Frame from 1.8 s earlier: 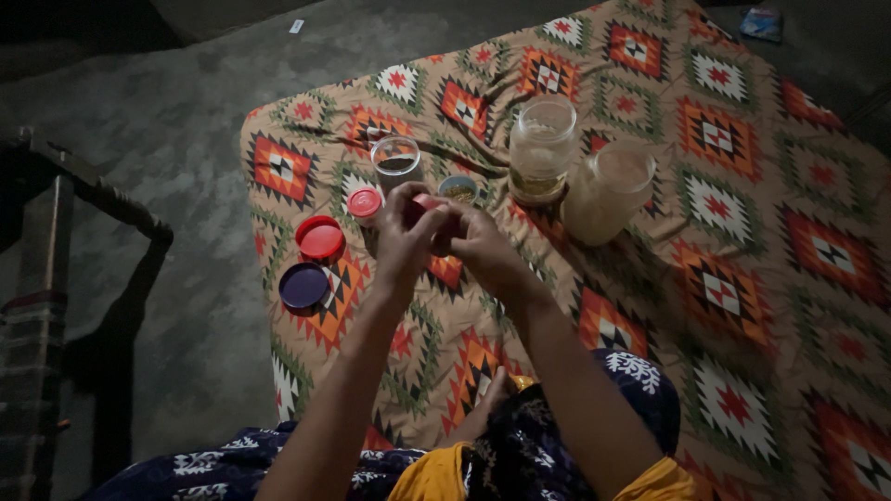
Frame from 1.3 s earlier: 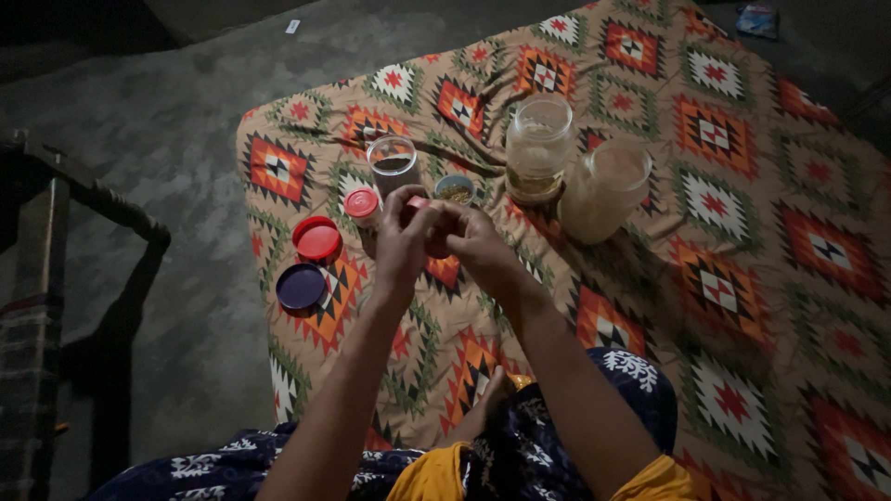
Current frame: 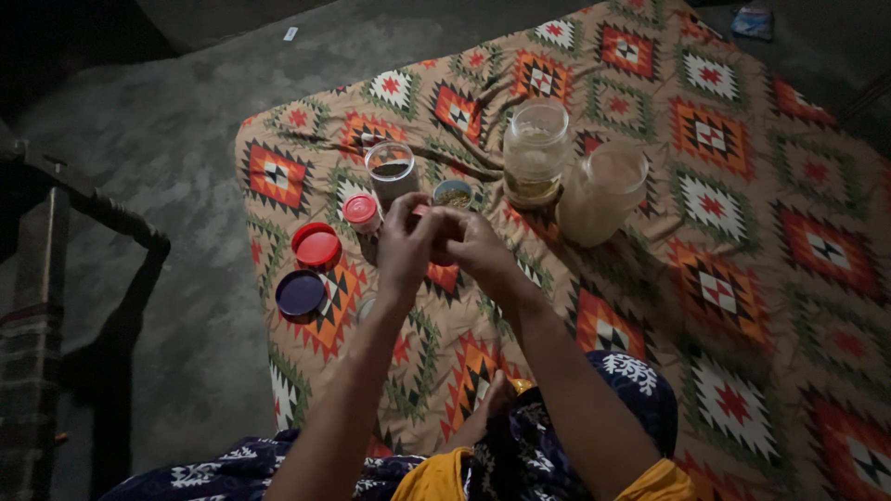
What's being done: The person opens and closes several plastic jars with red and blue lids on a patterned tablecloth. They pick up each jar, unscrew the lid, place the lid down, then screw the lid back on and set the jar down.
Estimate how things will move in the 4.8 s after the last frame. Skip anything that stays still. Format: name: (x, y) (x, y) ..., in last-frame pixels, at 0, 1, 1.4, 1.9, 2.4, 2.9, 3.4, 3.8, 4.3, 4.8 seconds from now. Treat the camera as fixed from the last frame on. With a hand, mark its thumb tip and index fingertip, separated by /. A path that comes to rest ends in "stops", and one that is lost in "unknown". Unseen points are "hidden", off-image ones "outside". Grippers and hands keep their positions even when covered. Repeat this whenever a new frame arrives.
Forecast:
left hand: (434, 212)/(428, 200) (435, 210)/(417, 193) (432, 209)/(423, 198) (420, 204)/(419, 196) (428, 207)/(424, 196) (430, 207)/(417, 192) (425, 200)/(411, 182) (409, 195)/(414, 192) (412, 199)/(418, 198) (411, 204)/(417, 201)

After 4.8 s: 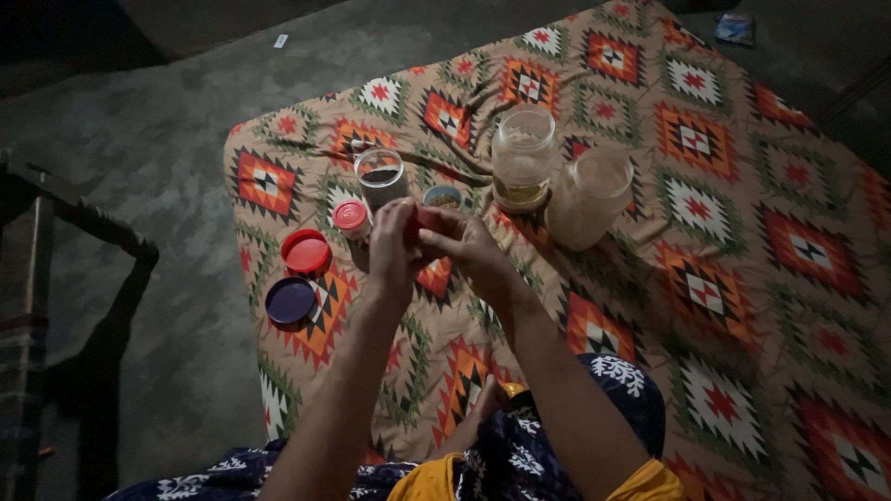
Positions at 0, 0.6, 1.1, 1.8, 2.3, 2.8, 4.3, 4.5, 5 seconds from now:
large dark red lid: (418, 225) (416, 231) (394, 217) (404, 224) (437, 223) (442, 207) (453, 202) (447, 195) (454, 190)
left hand: (402, 209)/(408, 206) (403, 207)/(405, 197) (364, 203)/(397, 183) (370, 211)/(400, 197) (408, 202)/(415, 183) (475, 252)/(472, 220) (447, 232)/(432, 181) (487, 239)/(466, 189) (490, 249)/(471, 199)
right hand: (423, 237)/(413, 216) (421, 235)/(406, 215) (389, 260)/(377, 238) (415, 228)/(426, 206) (472, 198)/(434, 195) (482, 187)/(444, 191) (490, 185)/(466, 179) (491, 183)/(465, 176) (500, 180)/(472, 176)

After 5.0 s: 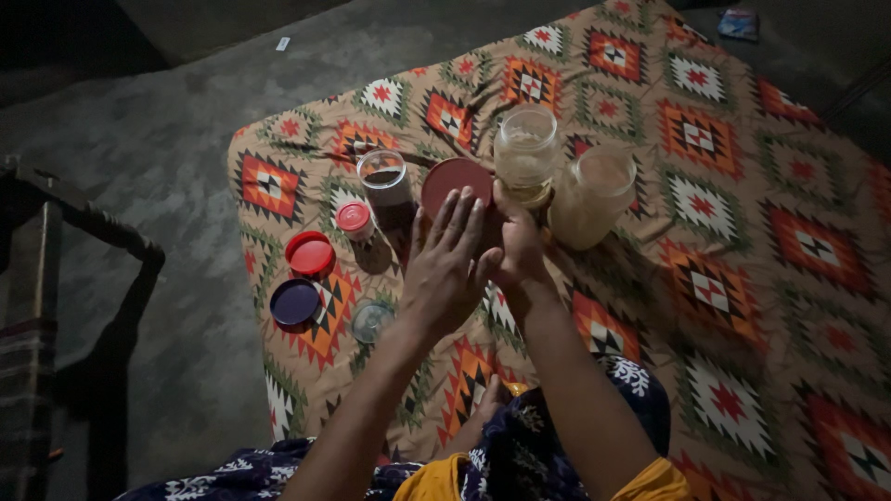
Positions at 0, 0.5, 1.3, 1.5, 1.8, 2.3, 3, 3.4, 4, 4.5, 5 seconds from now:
large dark red lid: (457, 191) (456, 192) (447, 219) (445, 220) (442, 231) (415, 243) (421, 254) (431, 252) (435, 254) (432, 250) (366, 236)
large cloudy beige plastic jar: (593, 196) (593, 196) (593, 196) (593, 196) (593, 196) (593, 196) (593, 196) (598, 189) (575, 201) (498, 220) (428, 232)
left hand: (493, 249)/(474, 199) (464, 237)/(434, 185) (441, 250)/(446, 233) (428, 257)/(435, 239) (417, 242)/(402, 223) (396, 261)/(387, 251) (406, 272)/(397, 280) (412, 275)/(404, 271) (415, 273)/(411, 272) (412, 267)/(405, 266) (357, 252)/(347, 249)
right hand: (503, 180)/(475, 176) (498, 183)/(473, 174) (490, 190)/(449, 202) (470, 205)/(452, 199) (461, 220)/(454, 209) (451, 227)/(444, 215) (560, 180)/(568, 165) (582, 187)/(630, 163) (565, 204)/(585, 200) (498, 225)/(515, 217) (427, 241)/(443, 228)

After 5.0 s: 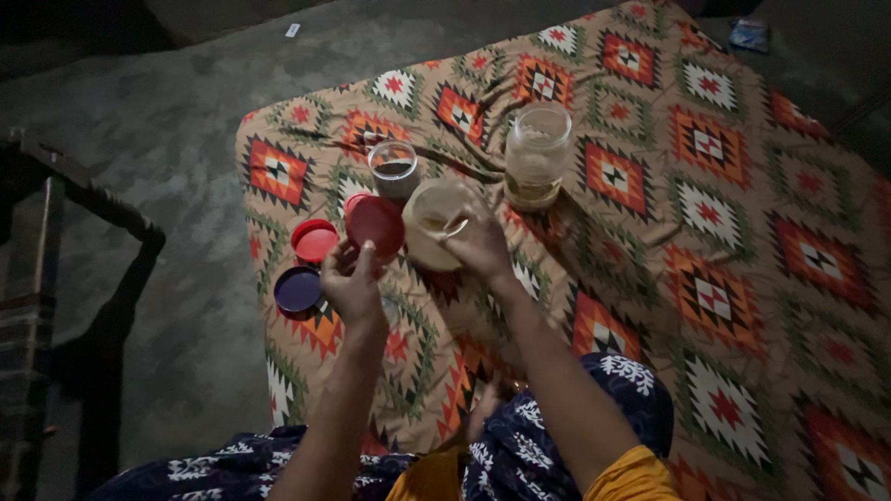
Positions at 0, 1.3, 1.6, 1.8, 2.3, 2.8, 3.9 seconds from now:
large dark red lid: (374, 228) (407, 216) (387, 226) (390, 238) (383, 252) (354, 265) (371, 261)
left hand: (365, 244)/(355, 240) (413, 257)/(410, 234) (423, 252)/(368, 180) (423, 263)/(376, 192) (420, 264)/(362, 215) (299, 266)/(347, 237) (408, 270)/(347, 226)
right hand: (435, 235)/(451, 224) (414, 258)/(448, 200) (411, 256)/(437, 197) (430, 254)/(444, 196) (432, 262)/(445, 206) (445, 250)/(487, 190) (424, 269)/(470, 200)

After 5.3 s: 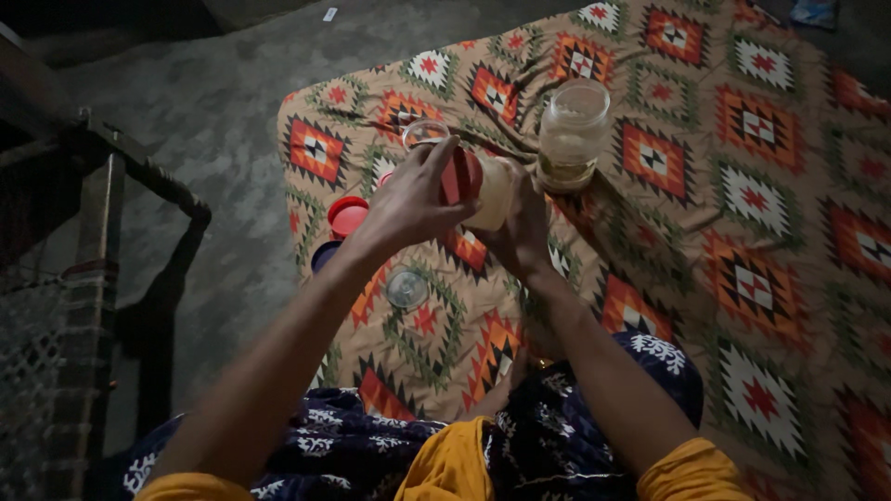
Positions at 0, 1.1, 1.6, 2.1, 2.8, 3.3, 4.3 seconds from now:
left hand: (480, 209)/(451, 129) (454, 249)/(470, 145) (478, 214)/(455, 134) (485, 214)/(439, 123) (463, 253)/(483, 148) (483, 181)/(427, 136) (468, 228)/(448, 151)

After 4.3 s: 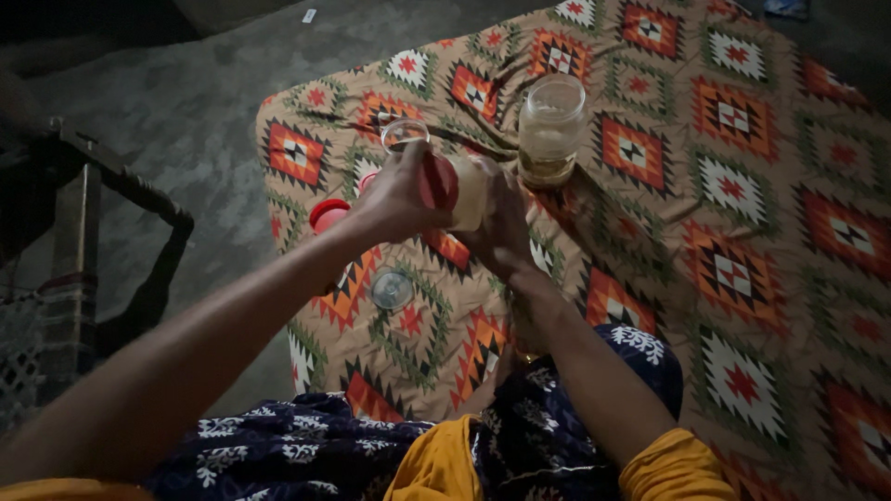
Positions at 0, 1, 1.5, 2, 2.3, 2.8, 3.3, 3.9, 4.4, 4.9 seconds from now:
large dark red lid: (437, 182) (437, 180) (441, 193) (440, 188) (438, 180) (441, 183) (441, 188) (442, 171) (407, 194) (364, 237)
large cloudy beige plastic jar: (471, 192) (471, 192) (472, 195) (472, 192) (471, 190) (473, 189) (471, 196) (447, 213) (401, 238) (356, 263)
left hand: (449, 226)/(426, 150) (454, 216)/(424, 143) (433, 231)/(477, 169) (439, 241)/(471, 161) (449, 216)/(447, 136) (451, 233)/(453, 139) (448, 230)/(449, 140) (444, 220)/(410, 133) (408, 264)/(381, 189) (374, 294)/(336, 236)
right hand: (437, 223)/(480, 158) (441, 222)/(480, 156) (441, 224)/(479, 158) (442, 217)/(480, 156) (440, 220)/(484, 153) (443, 218)/(480, 151) (437, 227)/(467, 163) (442, 226)/(473, 157) (410, 264)/(422, 171) (362, 286)/(382, 201)

